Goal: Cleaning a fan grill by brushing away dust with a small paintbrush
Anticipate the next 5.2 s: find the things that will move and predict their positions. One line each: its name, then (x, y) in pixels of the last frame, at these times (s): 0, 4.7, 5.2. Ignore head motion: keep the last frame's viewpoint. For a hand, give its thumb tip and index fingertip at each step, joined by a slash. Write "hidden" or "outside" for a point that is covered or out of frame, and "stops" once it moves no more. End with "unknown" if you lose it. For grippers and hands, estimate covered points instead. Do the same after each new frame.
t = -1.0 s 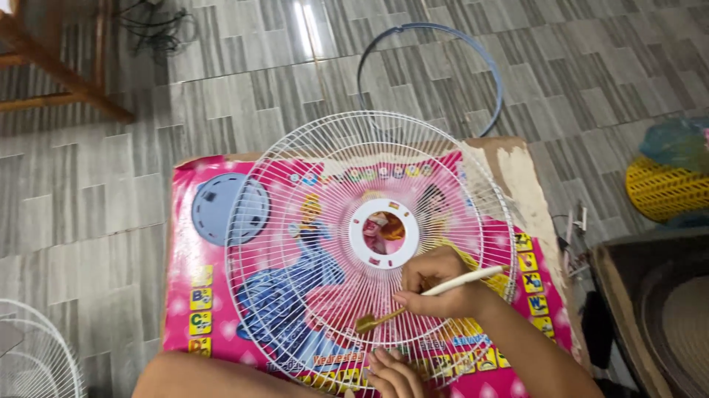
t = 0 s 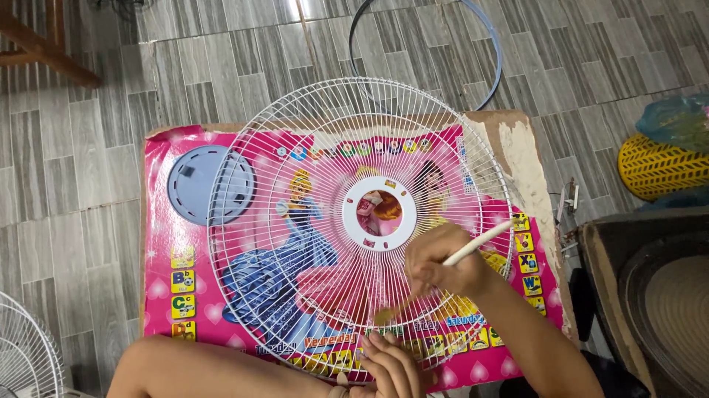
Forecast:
small paintbrush with white handle: (445, 266) (432, 246) (400, 279)
right hand: (414, 279)/(423, 287) (442, 229)/(449, 208) (385, 273)/(394, 248)

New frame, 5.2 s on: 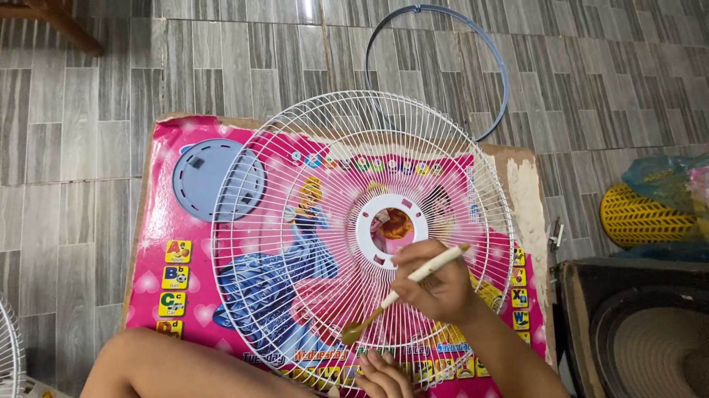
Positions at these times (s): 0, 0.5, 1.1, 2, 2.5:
small paintbrush with white handle: (401, 291) (447, 257) (438, 250) (440, 240) (412, 273)
right hand: (386, 284)/(397, 259) (453, 236)/(477, 218) (440, 226)/(461, 212) (445, 218)/(458, 210) (411, 259)/(424, 247)

